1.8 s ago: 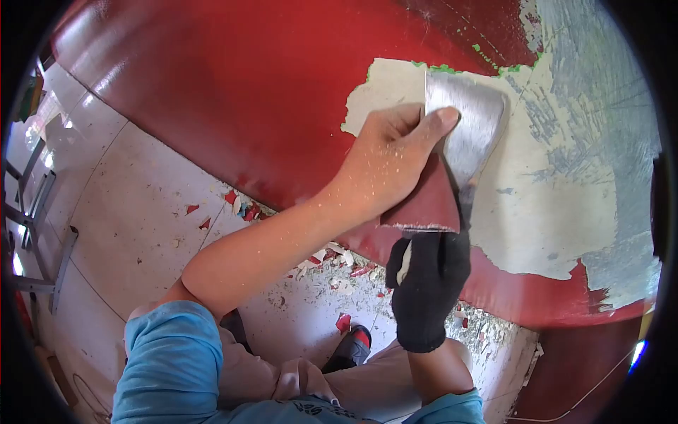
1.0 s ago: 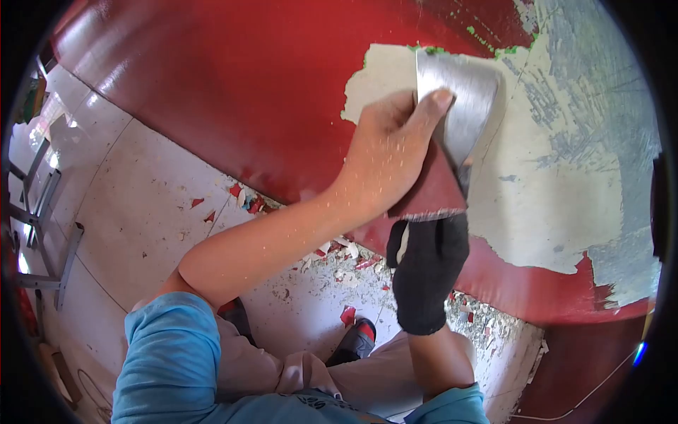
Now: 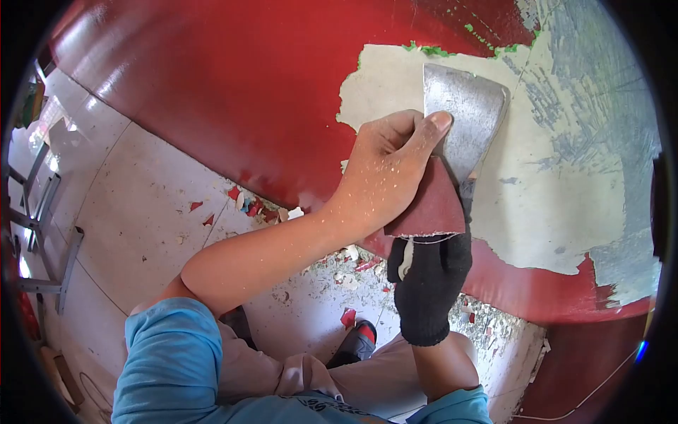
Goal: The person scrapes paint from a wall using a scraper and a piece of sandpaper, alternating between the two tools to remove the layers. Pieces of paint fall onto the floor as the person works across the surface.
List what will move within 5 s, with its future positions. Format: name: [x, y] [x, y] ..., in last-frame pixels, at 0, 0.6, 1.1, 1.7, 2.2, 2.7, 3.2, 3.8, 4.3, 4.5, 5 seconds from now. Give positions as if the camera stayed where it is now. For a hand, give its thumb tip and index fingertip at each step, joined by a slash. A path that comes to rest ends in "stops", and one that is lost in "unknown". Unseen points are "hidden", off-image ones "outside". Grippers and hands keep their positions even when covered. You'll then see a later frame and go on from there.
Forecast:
wide metal paint scraper: [462, 143] [458, 115] [421, 139] [444, 165] [475, 161] [495, 129] [477, 136] [491, 147] [492, 134] stops
folded reddish-brown sandpaper: [430, 206] [430, 184] [394, 201] [430, 222] [437, 220] [452, 199] [443, 194] [467, 207] [468, 199] [475, 205] [475, 202]
left hand: [451, 116]/[442, 150] [433, 91]/[422, 132] [389, 112]/[384, 153] [431, 123]/[445, 139] [468, 124]/[474, 143] [487, 97]/[493, 113] [475, 98]/[479, 99] [475, 105]/[482, 115] [473, 90]/[483, 107] [479, 93]/[495, 114] [479, 96]/[493, 114]
right hand: [423, 220]/[420, 221] [424, 207]/[425, 183] [394, 220]/[406, 184] [441, 250]/[460, 192] [462, 245]/[489, 185] [496, 235]/[515, 167] [457, 237]/[487, 172] [483, 250]/[500, 191] [493, 240]/[503, 190] [500, 246]/[514, 189] [492, 243]/[501, 212]

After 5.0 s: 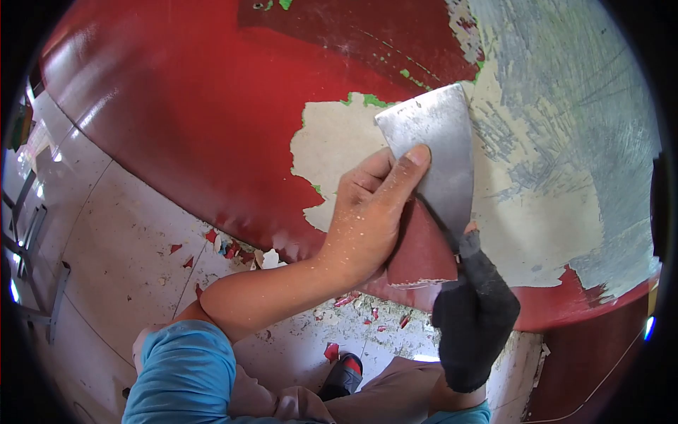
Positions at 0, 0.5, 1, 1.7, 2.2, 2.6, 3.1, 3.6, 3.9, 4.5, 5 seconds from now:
wide metal paint scraper: [443, 175] [448, 184] [434, 158] [436, 181] [439, 189] [430, 182] [401, 173] [420, 194] [420, 212] [384, 202] [355, 190]
folded reddish-brown sandpaper: [420, 250] [430, 260] [424, 234] [416, 249] [424, 257] [418, 245] [395, 251] [394, 259] [375, 237] [379, 267] [347, 243]
left hand: [417, 145]/[439, 157] [427, 153]/[444, 164] [410, 135]/[429, 143] [419, 157]/[432, 173] [413, 155]/[425, 170] [409, 154]/[426, 168] [374, 147]/[397, 158] [392, 158]/[414, 176] [335, 124]/[399, 152] [345, 181]/[376, 202] [314, 157]/[343, 175]
right hand: [447, 282]/[454, 252] [454, 284]/[463, 245] [466, 265]/[463, 212] [454, 278]/[455, 233] [454, 278]/[456, 231] [446, 269]/[454, 226] [439, 265]/[434, 220] [437, 279]/[450, 228] [452, 293]/[452, 244] [421, 282]/[412, 218] [359, 277]/[369, 226]

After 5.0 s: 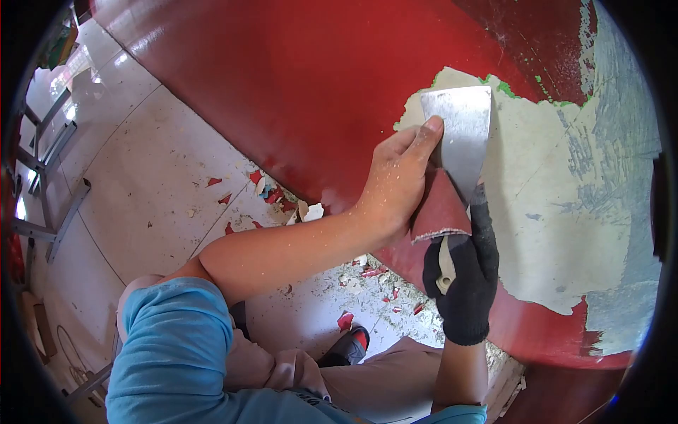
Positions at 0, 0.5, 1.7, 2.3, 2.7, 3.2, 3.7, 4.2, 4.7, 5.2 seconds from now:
wide metal paint scraper: [462, 161] [458, 147] [432, 94] [473, 154] [463, 140] [452, 132] [451, 153] [463, 148] [435, 124] [425, 112]
folded reddish-brown sandpaper: [440, 209] [438, 196] [430, 163] [441, 226] [437, 212] [433, 206] [439, 222] [447, 229] [421, 196] [410, 179]
left hand: [433, 118]/[450, 144] [431, 111]/[444, 142] [406, 78]/[430, 100] [433, 127]/[445, 161] [437, 124]/[453, 158] [425, 120]/[448, 150] [428, 142]/[447, 179] [442, 138]/[455, 177] [413, 111]/[440, 139] [401, 103]/[430, 122]
right hand: [447, 244]/[460, 199] [439, 233]/[430, 221] [436, 176]/[426, 141] [490, 228]/[491, 192] [475, 207]/[478, 179] [472, 211]/[473, 176] [470, 222]/[467, 191] [481, 248]/[477, 213] [449, 215]/[452, 171] [432, 187]/[430, 152]

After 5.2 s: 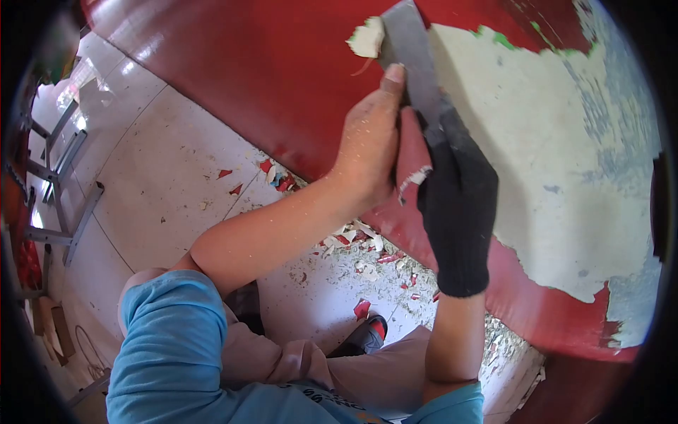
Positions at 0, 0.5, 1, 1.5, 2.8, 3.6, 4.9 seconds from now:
wide metal paint scraper: [420, 76] [407, 76] [329, 60] [459, 105] [399, 73] [380, 82] [429, 128]
folded reddish-brown sandpaper: [411, 151] [395, 151] [343, 127] [433, 207] [432, 179] [405, 193] [424, 232]
left hand: [392, 69]/[428, 88] [386, 66]/[412, 96] [294, 54]/[342, 63] [440, 99]/[463, 135] [406, 99]/[440, 108] [374, 116]/[412, 118] [418, 126]/[465, 157]
right hand: [435, 156]/[430, 119] [416, 137]/[414, 113] [375, 124]/[365, 96] [503, 192]/[497, 143] [442, 119]/[431, 99] [411, 132]/[404, 117] [456, 194]/[457, 153]

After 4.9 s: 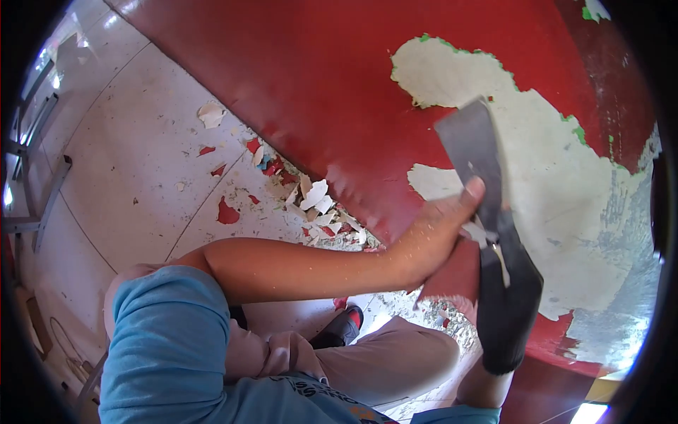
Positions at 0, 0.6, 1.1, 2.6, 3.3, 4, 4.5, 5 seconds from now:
wide metal paint scraper: [479, 175] [450, 123] [483, 119] [440, 124] [434, 136] [513, 211] [546, 223] [515, 182]
folded reddish-brown sandpaper: [453, 275] [456, 231] [494, 248] [421, 218] [428, 233] [449, 202] [481, 228] [479, 237]
left hand: [476, 177]/[497, 205] [444, 127]/[482, 155] [469, 119]/[522, 148] [422, 120]/[453, 145] [419, 139]/[448, 162] [421, 114]/[462, 156] [483, 137]/[500, 164] [492, 143]/[504, 168]
right hand: [492, 250]/[500, 210] [480, 212]/[480, 175] [527, 201]/[520, 161] [417, 205]/[437, 164] [450, 204]/[447, 179] [529, 285]/[537, 241] [541, 297]/[550, 255] [503, 258]/[523, 215]

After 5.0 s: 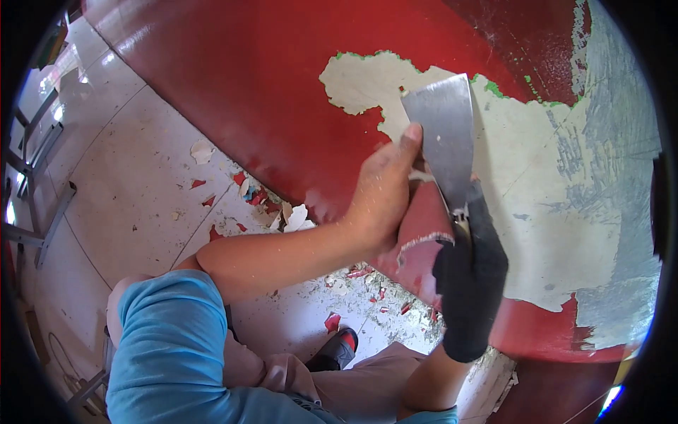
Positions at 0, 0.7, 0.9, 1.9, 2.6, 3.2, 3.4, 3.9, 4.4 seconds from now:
wide metal paint scraper: [448, 157] [466, 171] [477, 189] [486, 195] [485, 181] [476, 157] [476, 157] [472, 151] [472, 150]
folded reddish-brown sandpaper: [424, 217] [419, 211] [422, 207] [444, 270] [443, 236] [433, 210] [433, 208] [428, 207] [428, 203]
left hand: [411, 125]/[439, 150] [409, 118]/[434, 150] [401, 113]/[430, 143] [440, 147]/[469, 174] [470, 139]/[475, 167] [472, 126]/[456, 160] [467, 120]/[451, 158] [466, 123]/[449, 157] [464, 114]/[454, 142]
right hand: [456, 235]/[467, 188] [483, 252]/[491, 208] [496, 262]/[499, 220] [495, 280]/[505, 233] [463, 242]/[476, 200] [388, 242]/[415, 231] [374, 250]/[409, 222] [393, 232]/[425, 203] [386, 215]/[422, 194]

